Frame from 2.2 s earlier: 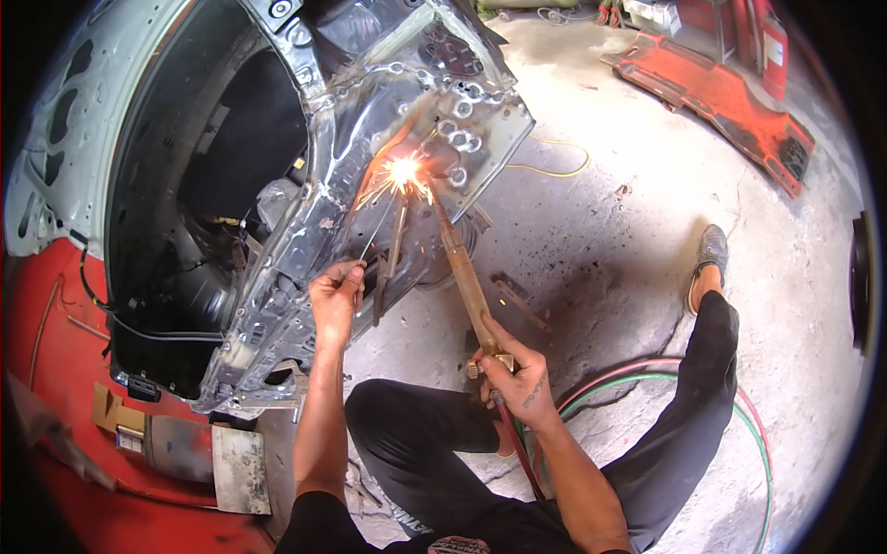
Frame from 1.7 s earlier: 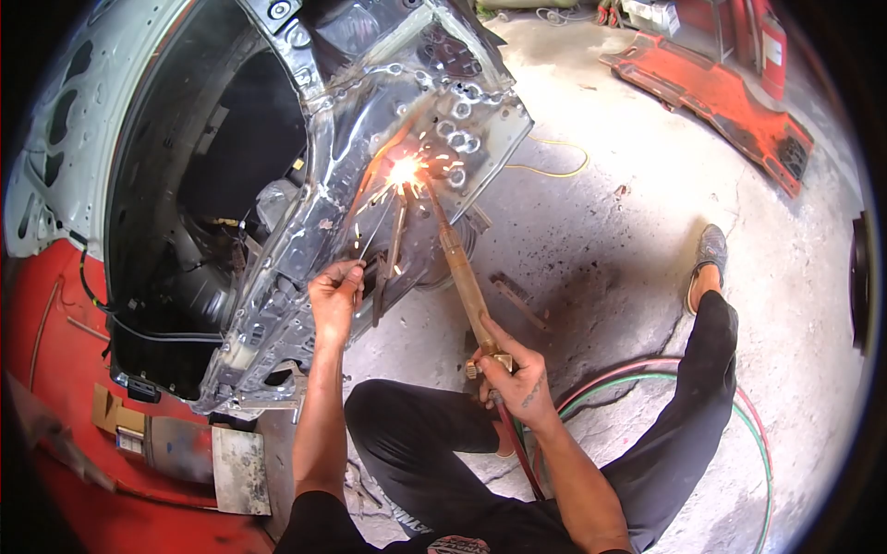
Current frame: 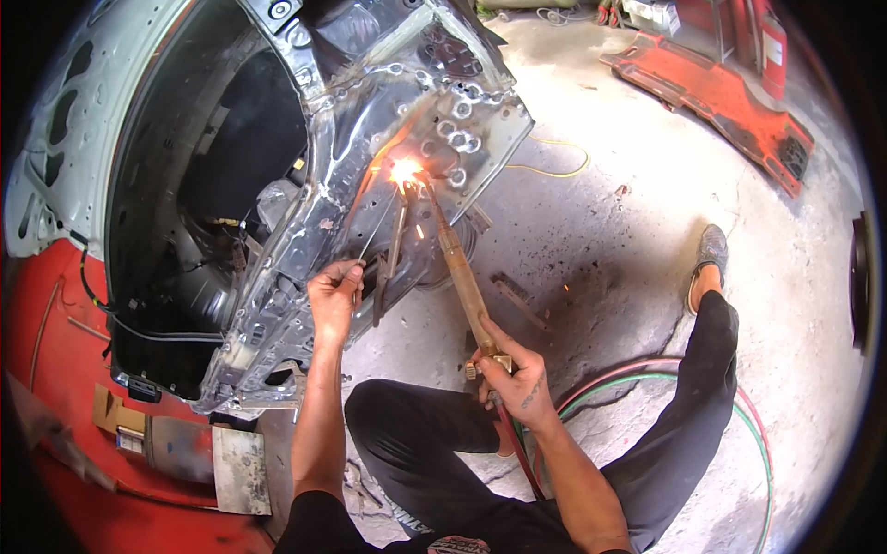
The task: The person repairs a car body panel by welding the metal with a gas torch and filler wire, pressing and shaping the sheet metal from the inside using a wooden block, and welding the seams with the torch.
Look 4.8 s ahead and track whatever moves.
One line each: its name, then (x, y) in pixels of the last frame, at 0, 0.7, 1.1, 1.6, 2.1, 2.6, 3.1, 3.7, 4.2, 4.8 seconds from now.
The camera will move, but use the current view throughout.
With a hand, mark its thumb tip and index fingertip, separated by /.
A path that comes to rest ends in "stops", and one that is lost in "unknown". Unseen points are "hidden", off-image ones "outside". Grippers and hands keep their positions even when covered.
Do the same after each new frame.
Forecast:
brass gas torch with hoses: (464, 283) (465, 282) (466, 282) (466, 282) (466, 282) (465, 282) (464, 281) (534, 299) (634, 400) (657, 353)
thin filler wire: hidden (375, 228) (375, 228) (376, 227) (376, 226) (376, 228) (375, 230) (445, 292) (554, 347) (554, 318)

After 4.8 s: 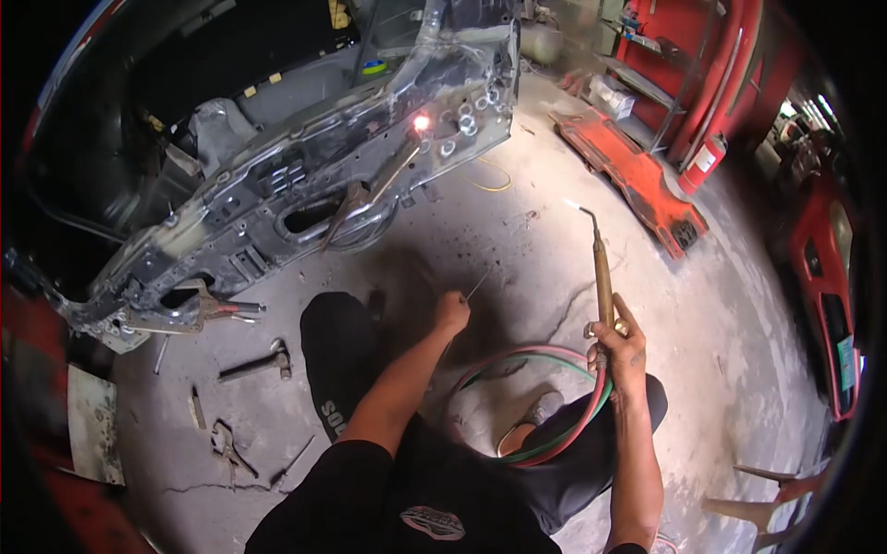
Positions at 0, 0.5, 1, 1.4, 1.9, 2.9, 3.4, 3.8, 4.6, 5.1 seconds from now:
brass gas torch with hoses: (603, 281) (581, 270) (585, 269) (580, 259) (595, 243) (614, 210) (602, 176) (600, 174) hidden hidden
wooden wire brush: (425, 278) (425, 278) (425, 278) (431, 257) (447, 194) (345, 60) hidden hidden (384, 70) (375, 76)
left hand: (462, 301)/(465, 303) (452, 300)/(452, 302) (434, 305)/(423, 301) (428, 307)/(413, 297) (426, 224)/(419, 221) (332, 69)/(345, 62) (362, 69)/(372, 71) (349, 56)/(358, 57) (361, 80)/(372, 74) (348, 85)/(362, 80)
right hand: (599, 326)/(614, 297) (575, 309)/(585, 291) (582, 297)/(594, 288) (580, 278)/(588, 280) (590, 260)/(602, 267) (615, 190)/(612, 210) (608, 157)/(604, 176) (603, 156)/(601, 176) (610, 184)/(606, 204) (610, 188)/(603, 208)

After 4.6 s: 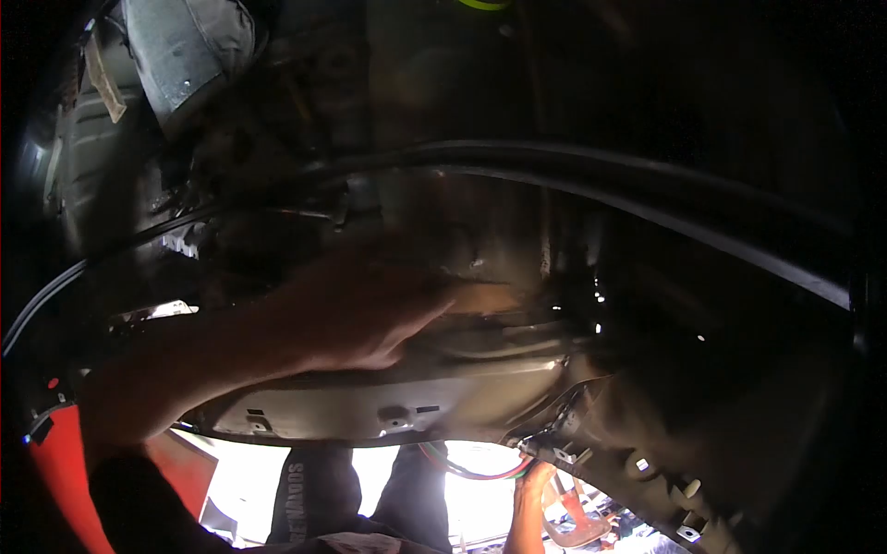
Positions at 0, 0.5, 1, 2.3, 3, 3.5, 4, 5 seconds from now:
brass gas torch with hoses: hidden hidden hidden (560, 404) (546, 346) (542, 404) (536, 411) (555, 370)
wooden wire brush: (474, 298) (454, 294) hidden (347, 411) (416, 280) stops
left hand: (420, 314)/(448, 292) (393, 310)/(424, 293) (384, 249)/(413, 241) (306, 481)/(299, 448) (410, 308)/(405, 299) (413, 296)/(406, 277) (401, 458)/(404, 445) (348, 301)/(349, 244)
right hand: (558, 439)/(546, 438) (557, 438)/(542, 437) (553, 437)/(544, 438) (555, 425)/(561, 409) (534, 369)/(545, 353) (530, 421)/(546, 398) (522, 425)/(541, 405) (543, 394)/(557, 373)

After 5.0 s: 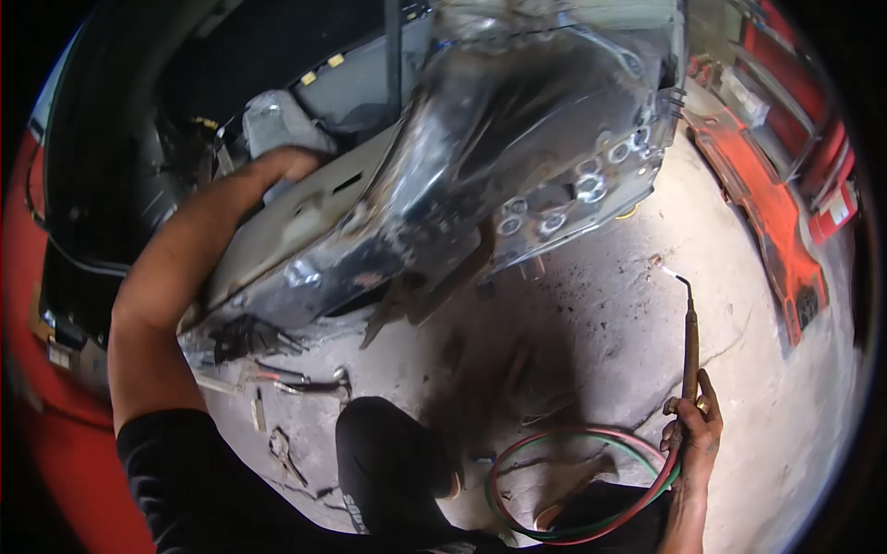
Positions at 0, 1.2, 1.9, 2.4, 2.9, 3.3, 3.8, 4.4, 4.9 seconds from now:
brass gas torch with hoses: (690, 357) (705, 340) (720, 445) (735, 445) (726, 438) (725, 437) (725, 442) (713, 438) (722, 441)
small body hammer: hidden hidden outside (524, 372) (495, 294) (497, 293) (503, 437) (480, 461) (480, 461)
left hand: (334, 193)/(349, 176) (326, 202)/(346, 185) (395, 533)/(398, 500) (503, 346)/(493, 316) (492, 294)/(479, 278) (501, 290)/(484, 272) (504, 427)/(497, 418) (461, 385)/(449, 372) (378, 323)/(370, 317)
right hand: (686, 401)/(701, 372) (699, 377)/(706, 360) (692, 490)/(716, 446) (709, 486)/(731, 444) (709, 484)/(726, 441) (712, 481)/(727, 440) (705, 487)/(724, 443) (695, 480)/(715, 437) (696, 488)/(717, 443)

